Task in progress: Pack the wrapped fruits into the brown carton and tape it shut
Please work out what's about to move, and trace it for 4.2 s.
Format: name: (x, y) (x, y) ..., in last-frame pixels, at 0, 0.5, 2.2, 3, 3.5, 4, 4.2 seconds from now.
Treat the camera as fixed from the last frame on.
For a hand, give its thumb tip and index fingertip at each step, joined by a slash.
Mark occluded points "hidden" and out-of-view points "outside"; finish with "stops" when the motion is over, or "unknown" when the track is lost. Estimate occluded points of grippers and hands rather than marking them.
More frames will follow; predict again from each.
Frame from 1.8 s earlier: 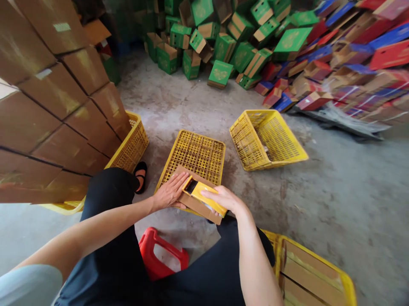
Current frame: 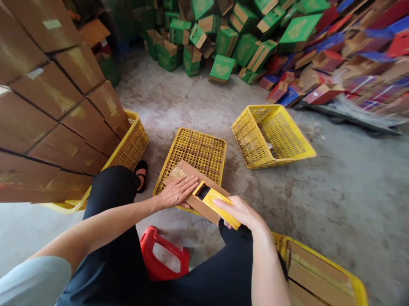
small brown cardboard carton: (194, 191) (190, 181) hidden (193, 182) (192, 174) stops
yellow tape dispenser: (217, 205) (207, 194) hidden (223, 215) (218, 203) (226, 212) (226, 212)
left hand: (191, 210)/(198, 182) (185, 192)/(195, 177) unknown
right hand: (213, 202)/(219, 210) (204, 189)/(208, 201) unknown

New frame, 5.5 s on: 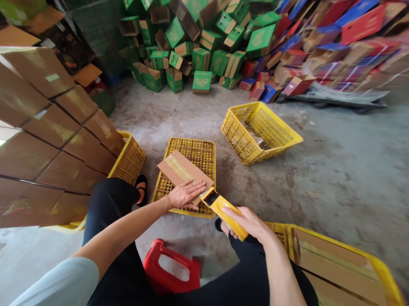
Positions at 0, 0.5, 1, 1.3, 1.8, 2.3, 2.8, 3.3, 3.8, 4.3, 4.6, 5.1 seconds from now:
small brown cardboard carton: (185, 178) (185, 178) (185, 178) (186, 178) (186, 176) (186, 177) (186, 177) (190, 179) (189, 184) (184, 204) (158, 203) (155, 201)
yellow tape dispenser: (225, 213) (227, 215) (228, 217) (229, 219) (229, 219) (236, 225) (232, 222) (227, 216) (227, 220) (214, 237) (190, 213) (191, 202)
left hand: (199, 211)/(206, 188) (199, 210)/(207, 191) (208, 203)/(204, 180) (204, 199)/(198, 179) (203, 198)/(200, 180) (204, 198)/(202, 180) (202, 203)/(202, 182) (175, 165)/(172, 160) (168, 163)/(168, 168) (162, 179)/(167, 186) (145, 173)/(160, 163) (161, 217)/(173, 173)
right hand: (222, 207)/(225, 220) (225, 211)/(228, 223) (227, 212)/(229, 224) (228, 214)/(230, 225) (229, 215)/(232, 226) (235, 218)/(237, 231) (228, 212)/(232, 229) (221, 207)/(227, 221) (222, 211)/(230, 231) (198, 221)/(219, 245) (181, 197)/(195, 219) (185, 190)/(195, 208)

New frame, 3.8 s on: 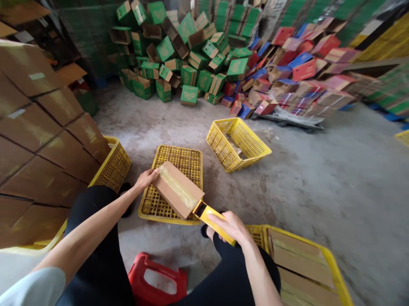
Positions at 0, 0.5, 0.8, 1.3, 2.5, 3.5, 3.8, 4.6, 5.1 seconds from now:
small brown cardboard carton: (178, 190) (174, 209) (151, 210) (148, 208) (154, 198) (157, 191) (157, 196) (159, 192) (159, 192)
yellow tape dispenser: (215, 222) (206, 237) (185, 217) (185, 206) (189, 213) (195, 210) (195, 215) (199, 220) (203, 227)
left hand: (159, 169)/(158, 174) (152, 186)/(156, 192) (139, 179)/(153, 170) (155, 223)/(167, 179) (158, 213)/(172, 185) (157, 206)/(170, 183) (162, 218)/(178, 189) (160, 218)/(176, 193) (161, 219)/(176, 193)
right hand: (210, 214)/(217, 232) (192, 223)/(211, 244) (176, 201)/(189, 222) (179, 196)/(188, 212) (186, 201)/(195, 217) (194, 203)/(198, 211) (194, 207)/(198, 215) (199, 214)/(201, 220) (204, 221)/(205, 227)

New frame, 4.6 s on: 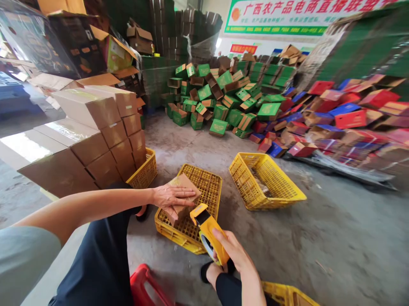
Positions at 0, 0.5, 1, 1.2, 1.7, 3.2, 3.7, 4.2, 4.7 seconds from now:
small brown cardboard carton: (180, 198) (181, 198) (182, 202) (181, 202) (192, 214) (184, 211) (182, 207) (181, 210) (185, 211)
yellow tape dispenser: (210, 234) (213, 243) (208, 239) (206, 235) (220, 235) (197, 212) (196, 208) (200, 217) (204, 226)
left hand: (177, 220)/(194, 204) (178, 221)/(194, 203) (184, 183)/(179, 178) (183, 179)/(179, 191) (179, 185)/(185, 199) (178, 207)/(182, 190) (180, 220)/(186, 194) (178, 222)/(185, 197) (183, 237)/(191, 206)
right hand: (212, 226)/(212, 236) (215, 236)/(215, 246) (205, 226)/(206, 241) (203, 223)/(204, 239) (216, 228)/(220, 241) (193, 204)/(198, 215) (194, 207)/(200, 216) unknown

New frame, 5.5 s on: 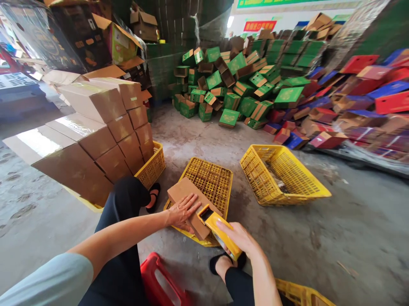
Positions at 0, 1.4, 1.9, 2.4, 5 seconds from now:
yellow tape dispenser: (220, 232) (228, 243) (235, 252) (241, 260) (230, 222)
left hand: (193, 236)/(201, 204) (200, 250)/(211, 217) (205, 255)/(214, 222) (203, 256)/(215, 223) unknown
right hand: (216, 220)/(219, 234) (225, 233)/(228, 248) (231, 240)/(233, 255) (237, 246)/(237, 263) (217, 210)/(232, 231)

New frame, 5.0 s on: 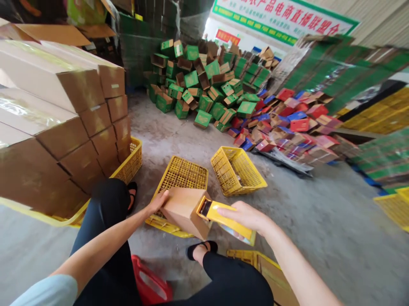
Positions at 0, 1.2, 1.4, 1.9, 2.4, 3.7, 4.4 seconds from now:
yellow tape dispenser: (226, 220) (209, 213) (207, 212) (214, 219) (218, 222) (218, 229) (215, 227)

